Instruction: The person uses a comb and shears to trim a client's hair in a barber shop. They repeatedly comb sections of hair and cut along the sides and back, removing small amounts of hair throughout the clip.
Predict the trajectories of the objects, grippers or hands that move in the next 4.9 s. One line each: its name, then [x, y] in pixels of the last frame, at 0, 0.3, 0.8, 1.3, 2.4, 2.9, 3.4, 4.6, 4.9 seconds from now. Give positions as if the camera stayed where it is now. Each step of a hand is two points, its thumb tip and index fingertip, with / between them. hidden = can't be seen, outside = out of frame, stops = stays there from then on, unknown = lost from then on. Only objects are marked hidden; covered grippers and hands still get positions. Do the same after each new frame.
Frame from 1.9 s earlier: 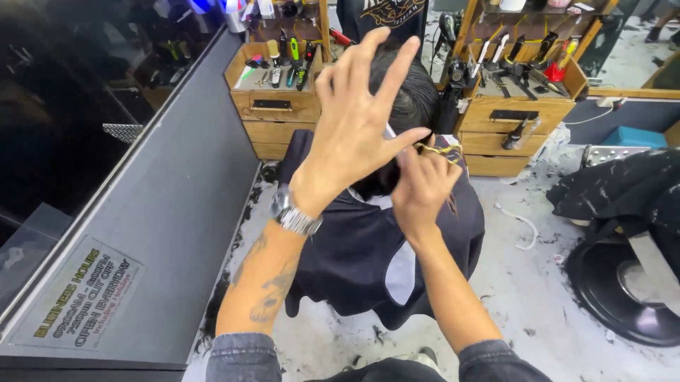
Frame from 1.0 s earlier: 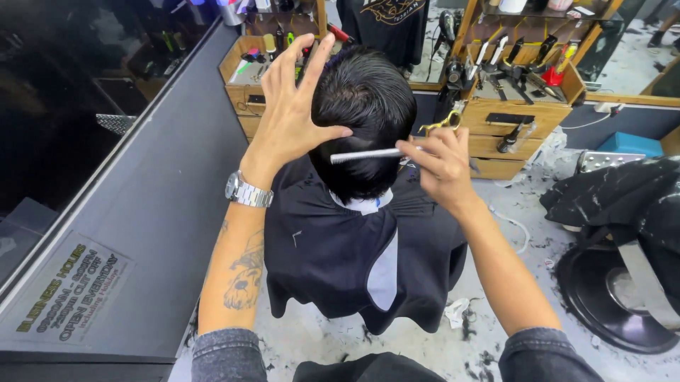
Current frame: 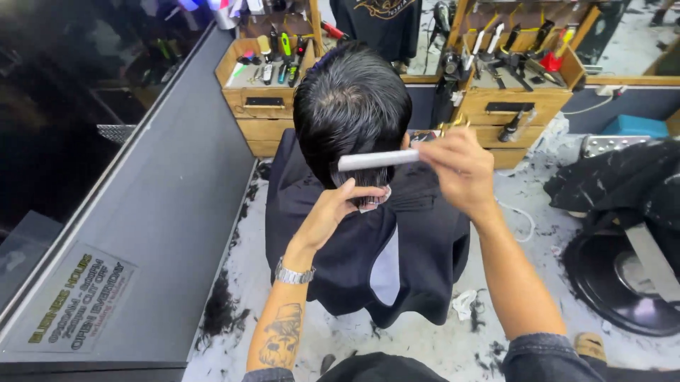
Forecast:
white comb: [382, 159] [375, 182] [379, 185] [370, 163] [390, 199] [340, 225] stops
gold-handled shears: [446, 129] [425, 142] [427, 146] [435, 134] [428, 177] [503, 183] [409, 231] [392, 226] [392, 224]
left hand: [353, 180]/[384, 190] [353, 208]/[374, 209] [325, 150]/[381, 168] [344, 177]/[381, 189] [342, 174]/[375, 184] [345, 185]/[376, 184] [347, 185]/[381, 185] stops
right hand: [422, 156]/[417, 150] [403, 171]/[400, 167] [407, 175]/[404, 169] [410, 154]/[398, 154] [412, 198]/[406, 189] [489, 208]/[500, 194] [431, 253]/[417, 231] [411, 246]/[399, 226] [413, 244]/[399, 224]

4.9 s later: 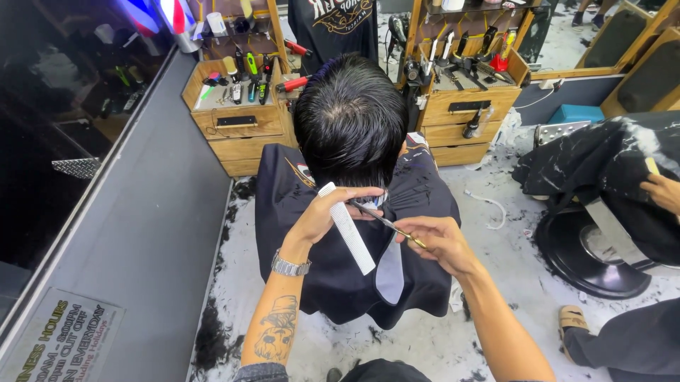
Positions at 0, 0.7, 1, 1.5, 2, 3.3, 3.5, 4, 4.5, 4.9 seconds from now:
white comb: [347, 228] [367, 233] [382, 167] [390, 159] [392, 175] [369, 224] [369, 224] [368, 223] [377, 236] [364, 196]
gold-handled shears: [392, 226] [400, 221] [447, 145] [455, 117] [433, 132] [424, 218] [416, 216] [406, 217] [416, 225] [435, 174]
left hand: [354, 193]/[383, 189] [350, 206]/[385, 211] [315, 192]/[327, 175] [354, 217]/[372, 218] [336, 201]/[379, 187] [375, 186]/[397, 178] [375, 187]/[399, 178] [372, 185]/[397, 178] [366, 204]/[403, 212] [253, 201]/[295, 190]
right hand: [415, 241]/[399, 225] [386, 250]/[379, 234] [424, 157]/[407, 160] [430, 143]/[416, 145] [415, 158]/[407, 157] [449, 232]/[430, 216] [441, 231]/[422, 215] [429, 231]/[412, 215] [405, 248]/[397, 224] [403, 186]/[387, 186]

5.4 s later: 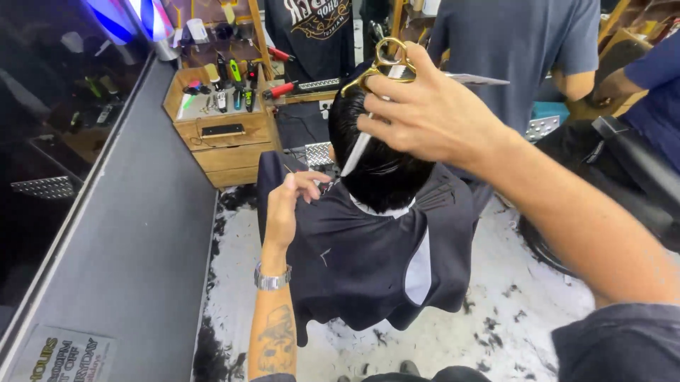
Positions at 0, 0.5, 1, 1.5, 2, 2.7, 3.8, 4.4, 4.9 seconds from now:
white comb: [363, 138] [462, 143] [441, 199] [402, 194] [402, 207] [364, 226] [365, 226] [364, 225] [359, 225]
gold-handled shears: [414, 73] [540, 82] [519, 170] [457, 175] [460, 180] [512, 201] [412, 247] [399, 240] [423, 248]
left hand: [290, 176]/[316, 202] [412, 138]/[393, 166] [442, 121]/[419, 149] [357, 165]/[376, 184] [380, 173]/[406, 191] [372, 191]/[401, 193] [378, 195]/[407, 197] [377, 196]/[405, 197] [373, 198]/[400, 201]
right hand: [380, 105]/[381, 115] [521, 122]/[491, 123] [495, 194]/[465, 190] [437, 195]/[427, 188] [437, 204]/[424, 197] [504, 223]/[508, 208] [428, 269]/[416, 245] [418, 263]/[406, 241] [419, 277]/[413, 241]

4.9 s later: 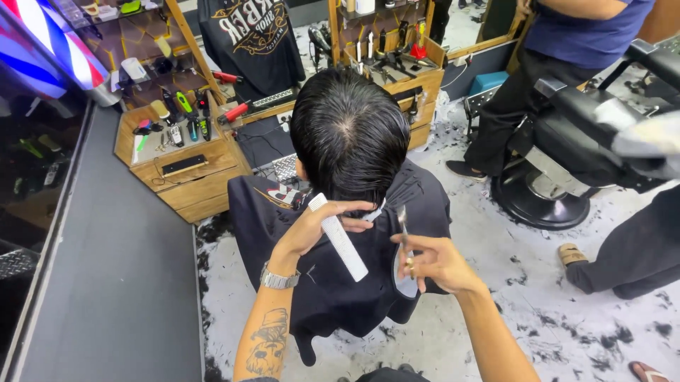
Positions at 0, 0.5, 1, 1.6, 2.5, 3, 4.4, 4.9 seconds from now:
white comb: [339, 237] [339, 243] [345, 191] [343, 211] [300, 235] stops
gold-handled shears: [406, 242] [368, 256] [415, 201] [386, 200] [375, 247] [374, 253] [378, 252] [374, 247]
left hand: [346, 208]/[372, 204] [346, 207]/[374, 205] [318, 205]/[363, 208] [254, 178]/[325, 190] [315, 193]/[345, 201] stops
right hand: [408, 271]/[395, 238] [345, 265]/[344, 243] [391, 206]/[370, 195] [367, 217]/[361, 210] [400, 224]/[405, 200] [391, 279]/[380, 254] [398, 278]/[384, 254] [392, 270]/[380, 248]

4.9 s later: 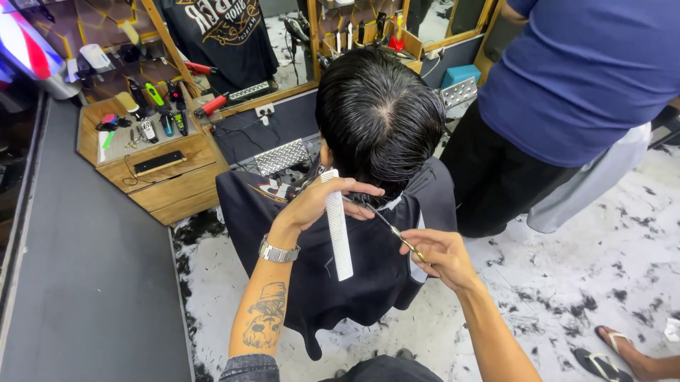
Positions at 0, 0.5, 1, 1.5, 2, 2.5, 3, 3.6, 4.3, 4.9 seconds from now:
white comb: [337, 225] [324, 243] [375, 178] [380, 171] [397, 131] [436, 153] [463, 153] [384, 191] [404, 152] [380, 188]
gold-handled shears: [397, 232] [420, 240] [463, 179] [465, 168] [503, 106] [530, 102] [541, 155] [438, 172] [474, 153] [440, 168]
left hand: [356, 181]/[382, 190] [344, 207]/[361, 224] [275, 214]/[318, 210] [283, 222]/[306, 218] [285, 215]/[308, 213] [317, 185]/[346, 190] [387, 157]/[397, 175] [319, 175]/[353, 179] [360, 168]/[387, 191] [353, 149]/[387, 174]
right hand: [418, 254]/[404, 233] [428, 251]/[421, 242] [435, 191]/[408, 185] [443, 190]/[415, 173] [475, 133]/[439, 125] [516, 133]/[472, 134] [495, 164]/[501, 155] [416, 190]/[412, 182] [442, 166]/[440, 155] [413, 186]/[410, 180]

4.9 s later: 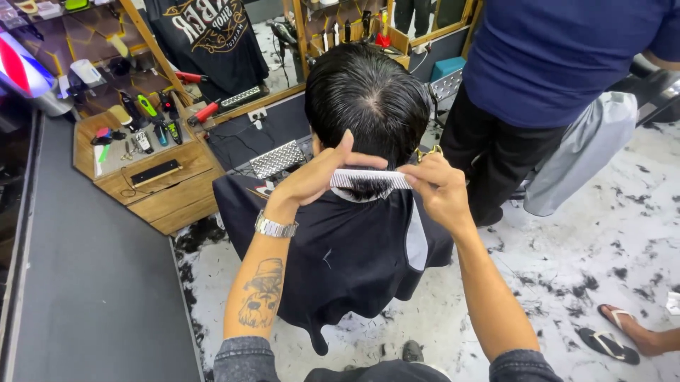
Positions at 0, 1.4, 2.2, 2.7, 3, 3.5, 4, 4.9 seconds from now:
white comb: [372, 179] [336, 205] [338, 205] [338, 205] [339, 204] [335, 208] [353, 218] [381, 209]
gold-handled shears: [428, 155] [399, 223] [393, 223] [391, 223] [384, 217] [406, 241] [412, 192] [442, 163]
left hand: [342, 143]/[377, 166] [350, 168]/[379, 175] [355, 169]/[381, 173] [357, 169]/[382, 175] [359, 170]/[383, 176] [357, 174]/[376, 184] [312, 231]/[361, 206] [280, 219]/[296, 210]
right hand: [403, 175]/[400, 169] [419, 246]/[404, 223] [413, 245]/[399, 223] [410, 243]/[396, 221] [402, 237]/[389, 217] [408, 256]/[396, 221] [390, 224]/[382, 222] [424, 183]/[404, 190]

